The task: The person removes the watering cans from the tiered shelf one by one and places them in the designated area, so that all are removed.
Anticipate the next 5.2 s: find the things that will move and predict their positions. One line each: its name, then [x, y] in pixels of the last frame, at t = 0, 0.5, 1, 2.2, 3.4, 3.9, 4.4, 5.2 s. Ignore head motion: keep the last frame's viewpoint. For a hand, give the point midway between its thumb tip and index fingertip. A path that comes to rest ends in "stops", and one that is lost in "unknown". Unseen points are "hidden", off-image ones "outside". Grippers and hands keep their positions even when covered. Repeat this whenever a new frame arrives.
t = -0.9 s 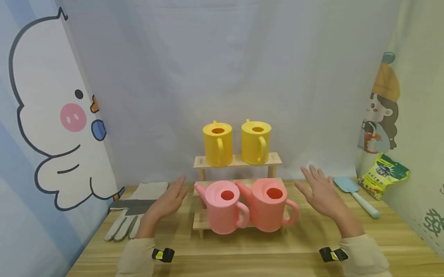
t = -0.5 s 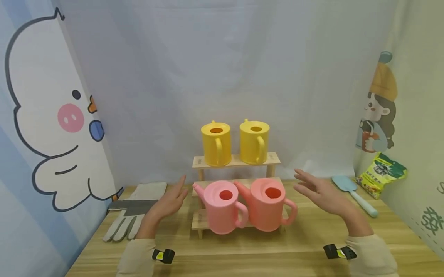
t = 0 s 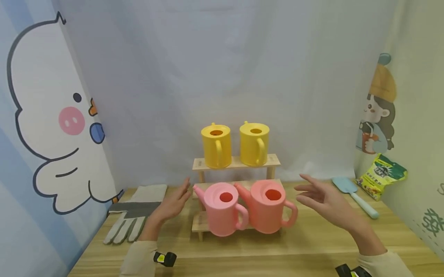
coral pink watering can: [267, 207] [267, 207] [267, 207] [267, 207] [267, 207] [267, 206] [272, 203] [314, 180]
left hand: [190, 180] [193, 183] [195, 186] [200, 189] stops
right hand: [290, 183] [281, 198] [277, 200] [278, 199] [278, 199] [278, 197] [285, 194] [328, 175]

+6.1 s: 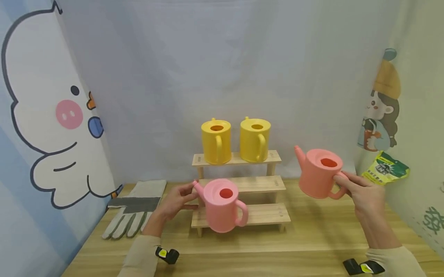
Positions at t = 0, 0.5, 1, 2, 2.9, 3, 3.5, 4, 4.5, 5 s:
coral pink watering can: [320, 174] [302, 177] [295, 180] stops
right hand: [328, 172] [304, 173] [296, 177] [294, 180] [293, 172] [288, 173] [265, 184] [248, 194] [237, 195] [235, 197]

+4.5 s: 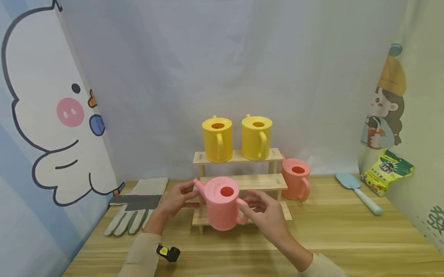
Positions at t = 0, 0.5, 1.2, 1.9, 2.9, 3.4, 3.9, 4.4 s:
light pink watering can: [223, 204] [223, 204] [223, 204] [223, 204] [256, 181] [291, 163] [328, 153] [345, 152]
right hand: [238, 194] [236, 196] [232, 198] [234, 198] [271, 174] [310, 158] [344, 150] [353, 151]

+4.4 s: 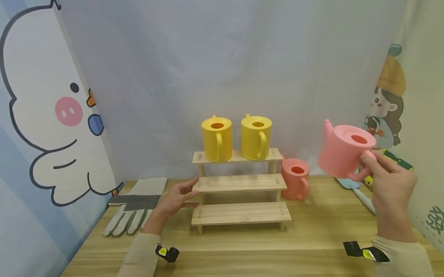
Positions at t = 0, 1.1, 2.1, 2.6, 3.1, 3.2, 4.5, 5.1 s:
light pink watering can: [345, 152] [327, 173] [321, 178] stops
right hand: [353, 151] [329, 170] [320, 177] [319, 177] [319, 177] [320, 176] [287, 159] [265, 144]

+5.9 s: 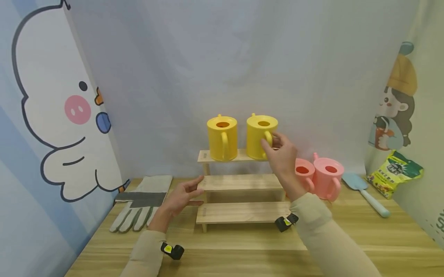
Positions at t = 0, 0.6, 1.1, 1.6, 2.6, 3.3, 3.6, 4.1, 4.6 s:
yellow watering can: [262, 137] [262, 137] [261, 137] [262, 137] [272, 141] [300, 150] [311, 163] [325, 180] [321, 195]
right hand: [261, 136] [261, 134] [263, 133] [263, 134] [276, 140] [303, 149] [316, 162] [329, 179] [326, 194]

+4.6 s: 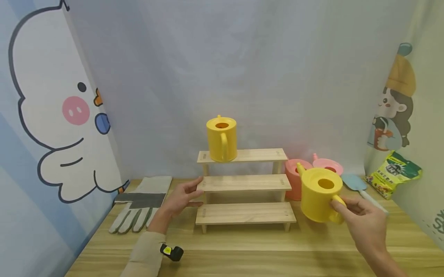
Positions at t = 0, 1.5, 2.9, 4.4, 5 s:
yellow watering can: [321, 195] [313, 210] [313, 205] stops
right hand: [325, 195] [316, 213] [329, 193] [251, 164] [238, 151]

